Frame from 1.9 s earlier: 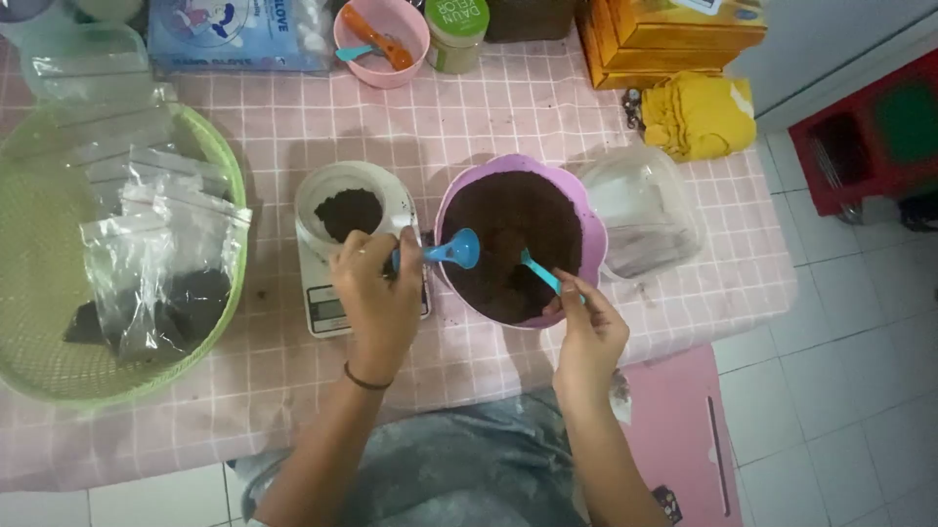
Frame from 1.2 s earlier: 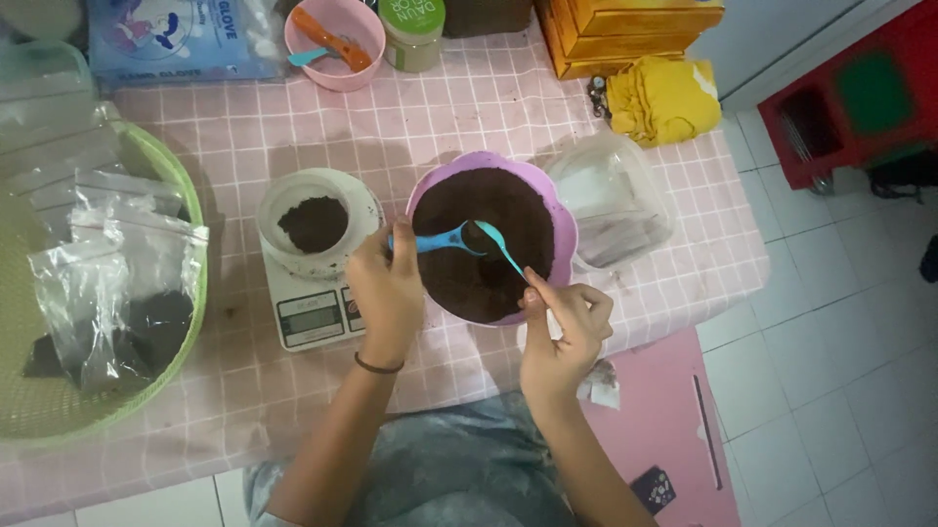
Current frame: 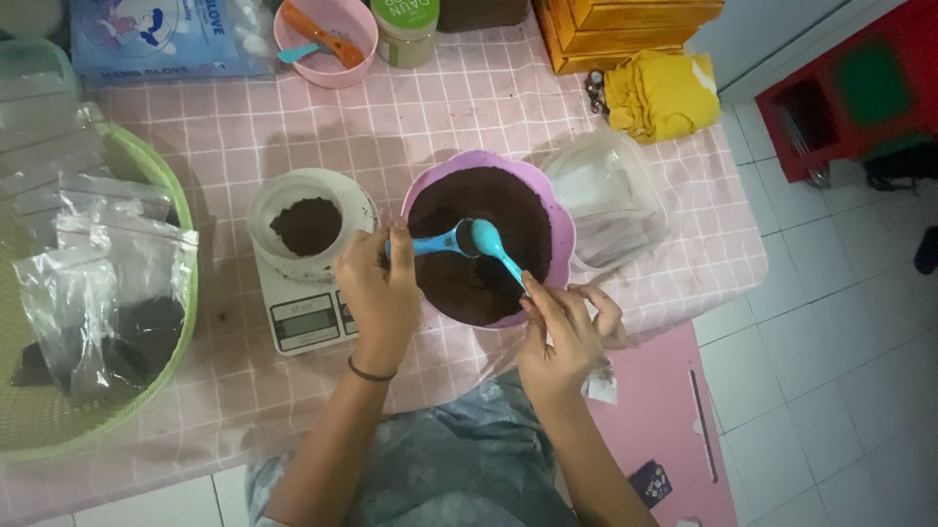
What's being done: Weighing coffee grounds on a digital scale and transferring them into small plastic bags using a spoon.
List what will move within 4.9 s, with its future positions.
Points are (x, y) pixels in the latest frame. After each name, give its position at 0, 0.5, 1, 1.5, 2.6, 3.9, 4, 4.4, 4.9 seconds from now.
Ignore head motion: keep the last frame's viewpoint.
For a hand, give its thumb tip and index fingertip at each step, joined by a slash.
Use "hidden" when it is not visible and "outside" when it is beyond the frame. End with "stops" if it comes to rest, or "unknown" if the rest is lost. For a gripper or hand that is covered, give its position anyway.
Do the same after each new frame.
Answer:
blue measuring scoop: (443, 242) (428, 240) (250, 241) (245, 225) (247, 216) (245, 215) (245, 212) (243, 221) (251, 223)
small turquoise spoon: (507, 259) (508, 258) (416, 218) (331, 221) (312, 223) (313, 227) (317, 219) (288, 223) (302, 231)
left hand: (395, 225)/(409, 269) (376, 222)/(390, 266) (160, 236)/(208, 287) (190, 218)/(212, 262) (190, 220)/(205, 264) (187, 222)/(206, 264) (185, 222)/(205, 262) (182, 221)/(215, 251) (185, 228)/(219, 241)
right hand: (530, 291)/(525, 274) (528, 294)/(526, 280) (455, 246)/(443, 232) (373, 244)/(361, 230) (350, 247)/(337, 235) (347, 247)/(333, 236) (351, 245)/(341, 235) (319, 242)/(302, 232) (337, 257)/(325, 240)

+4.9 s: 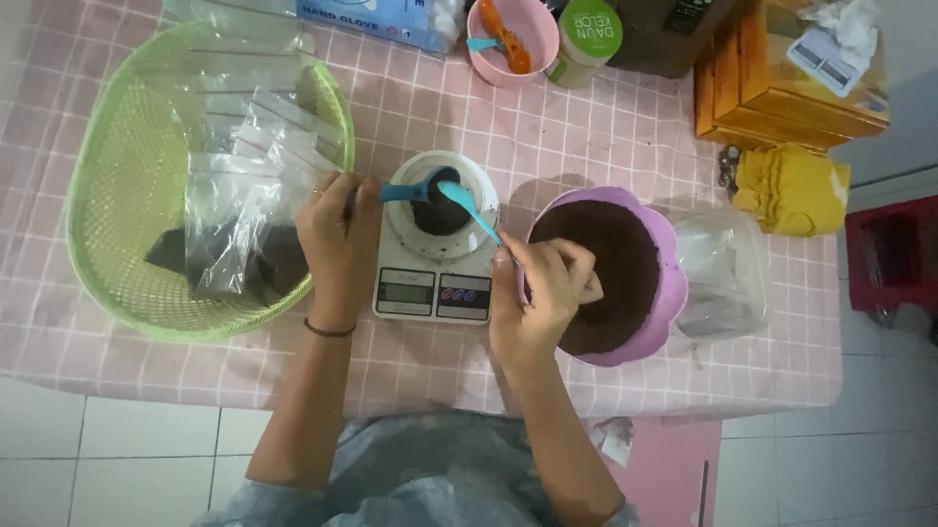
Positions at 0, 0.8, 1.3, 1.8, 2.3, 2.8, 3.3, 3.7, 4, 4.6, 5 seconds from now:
left hand: (364, 178)/(380, 198) (364, 180)/(373, 204) (366, 182)/(377, 206) (367, 179)/(379, 209) (362, 182)/(364, 221) (362, 179)/(375, 215) (361, 180)/(370, 213) stops

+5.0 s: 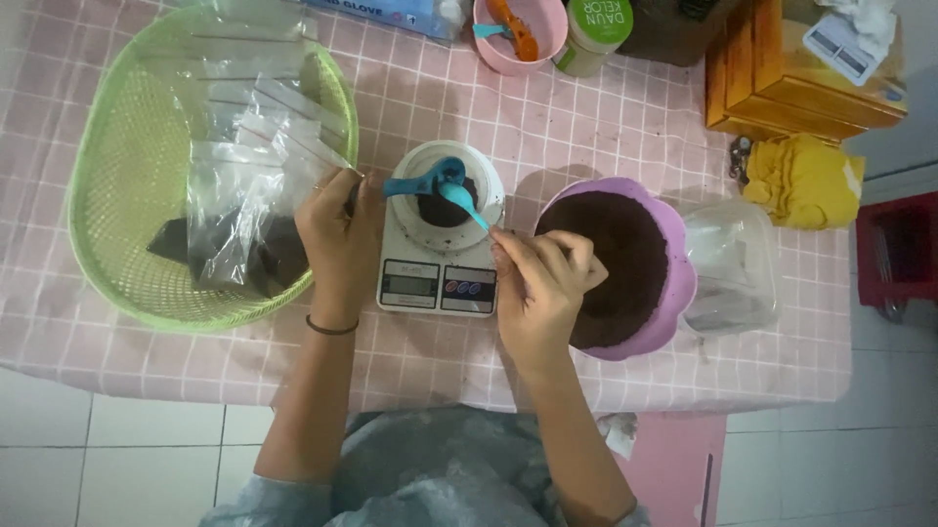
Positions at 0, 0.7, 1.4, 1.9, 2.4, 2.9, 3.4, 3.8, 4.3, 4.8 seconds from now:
blue measuring scoop: (421, 184) (425, 182) (427, 185) (472, 182) (589, 262) (571, 285) stops
small turquoise spoon: (476, 217) (497, 219) (517, 217) (651, 270) (635, 297) (620, 323) stops
small clear zip bag: hidden hidden hidden hidden hidden hidden (749, 279) (627, 242) (566, 248) (581, 268)
left hand: (364, 172)/(371, 209) (373, 170)/(376, 208) (380, 168)/(382, 199) (420, 170)/(410, 208) (580, 276)/(579, 282) (597, 331)/(577, 285) (581, 324)/(580, 288) (615, 319)/(618, 287) (551, 318)/(554, 292) (562, 358)/(572, 326)
right hand: (498, 242)/(491, 233) (520, 247)/(512, 237) (539, 247)/(536, 234) (673, 288)/(671, 281) (588, 310)/(583, 299) (711, 304)/(713, 270) (748, 278)/(750, 275) (608, 290)/(617, 273) (550, 310)/(558, 304) (591, 340)/(570, 336)

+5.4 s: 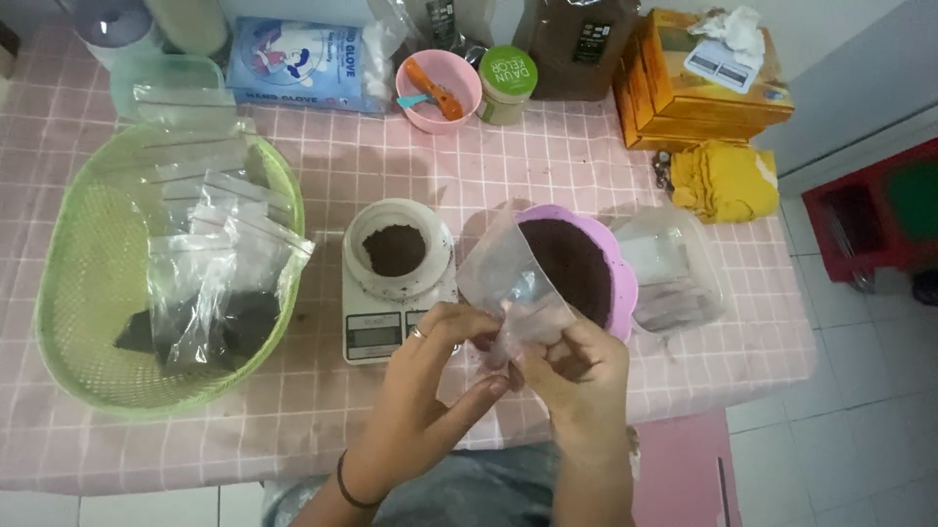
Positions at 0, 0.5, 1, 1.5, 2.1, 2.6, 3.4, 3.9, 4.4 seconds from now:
small turquoise spoon: (567, 335) (567, 335) (567, 335) hidden hidden hidden (542, 297) (496, 253) (408, 266)
small clear zip bag: (510, 288) (473, 272) (477, 279) (461, 299) (458, 286) (429, 298) (306, 299) (293, 303) (306, 301)
left hand: (506, 379)/(499, 334) (463, 333)/(466, 314) (464, 335)/(469, 307) (430, 308)/(397, 241) (442, 340)/(396, 251) (474, 335)/(484, 275) (332, 294)/(289, 234) (295, 302)/(289, 232) (319, 300)/(311, 241)
right hand: (512, 345)/(512, 340) (481, 328)/(476, 306) (472, 303)/(479, 270) (512, 305)/(512, 316) (507, 302)/(507, 294) (513, 309)/(517, 298) (542, 299)/(539, 294) (524, 273)/(521, 256) (438, 278)/(428, 267)

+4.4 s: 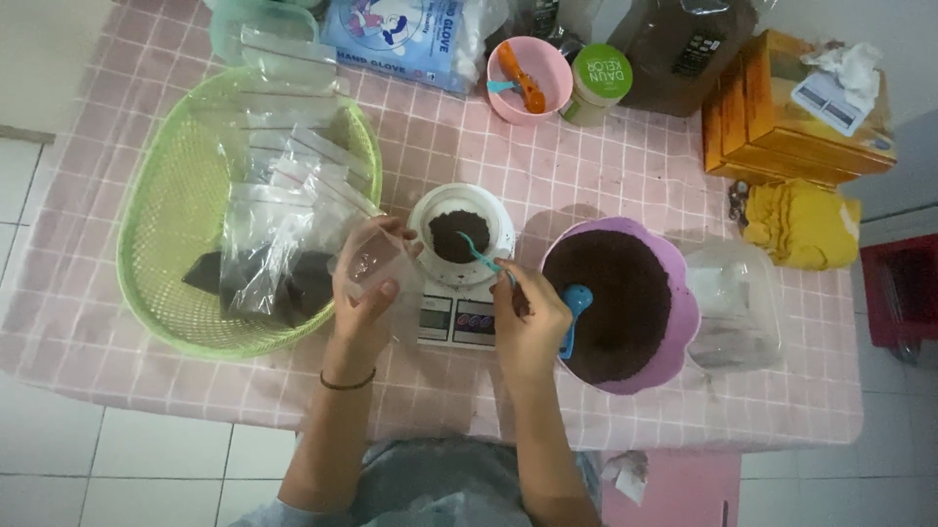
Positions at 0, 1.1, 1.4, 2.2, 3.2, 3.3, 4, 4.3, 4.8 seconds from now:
small turquoise spoon: (482, 258) (515, 228) (491, 238) (516, 247) (478, 262) (479, 262) (489, 261) (510, 248) (470, 251)
small clear zip bag: (381, 275) (438, 242) (411, 261) (438, 250) (419, 251) (417, 249) (451, 249) (426, 251) (395, 253)
left hand: (397, 278)/(393, 216) (458, 247)/(437, 197) (444, 267)/(415, 215) (455, 257)/(422, 209) (455, 255)/(422, 218) (455, 254)/(422, 217) (458, 265)/(435, 218) (445, 261)/(421, 220) (429, 252)/(400, 218)
right hand: (505, 275)/(499, 262) (536, 267)/(535, 251) (500, 267)/(503, 253) (539, 278)/(545, 264) (481, 277)/(486, 270) (490, 276)/(492, 264) (507, 293)/(509, 279) (519, 291)/(521, 272) (483, 274)/(479, 261)

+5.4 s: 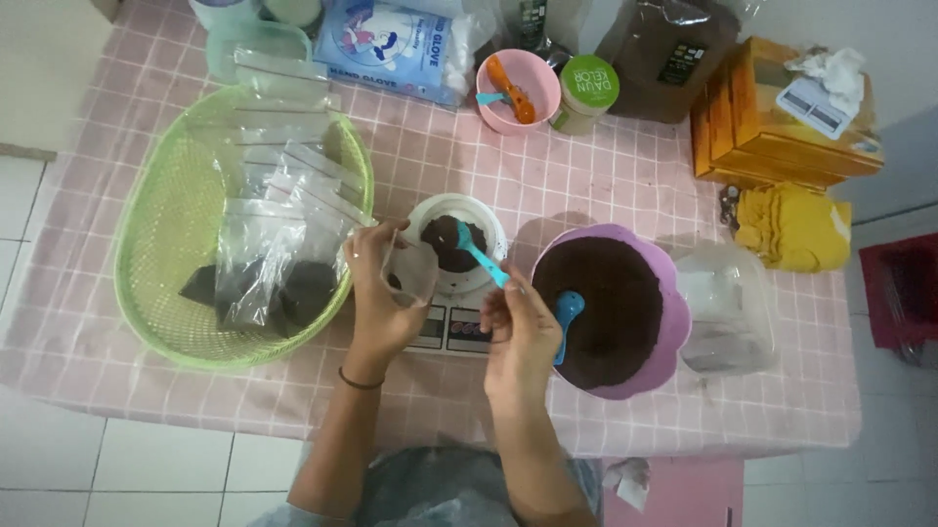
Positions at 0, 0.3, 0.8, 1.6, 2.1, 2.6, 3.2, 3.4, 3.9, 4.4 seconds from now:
small turquoise spoon: (482, 259) (488, 270) (496, 266) (472, 269) (500, 274) (494, 269) (451, 267) (454, 272) (472, 272) (482, 285)
small clear zip bag: (409, 272) (429, 257) (420, 262) (387, 263) (425, 260) (413, 261) (386, 260) (382, 261) (413, 268) (442, 260)
left hand: (437, 283)/(404, 223) (450, 283)/(416, 222) (450, 285)/(416, 220) (423, 273)/(392, 231) (430, 271)/(410, 224) (440, 264)/(406, 228) (420, 260)/(388, 226) (418, 263)/(389, 227) (447, 273)/(414, 236) (461, 271)/(429, 227)
right hand: (509, 285)/(508, 266) (515, 299)/(515, 274) (519, 305)/(521, 283) (485, 288)/(486, 275) (521, 297)/(523, 287) (513, 305)/(517, 287) (462, 288)/(462, 283) (470, 292)/(471, 286) (484, 296)/(487, 288) (497, 313)/(499, 306)

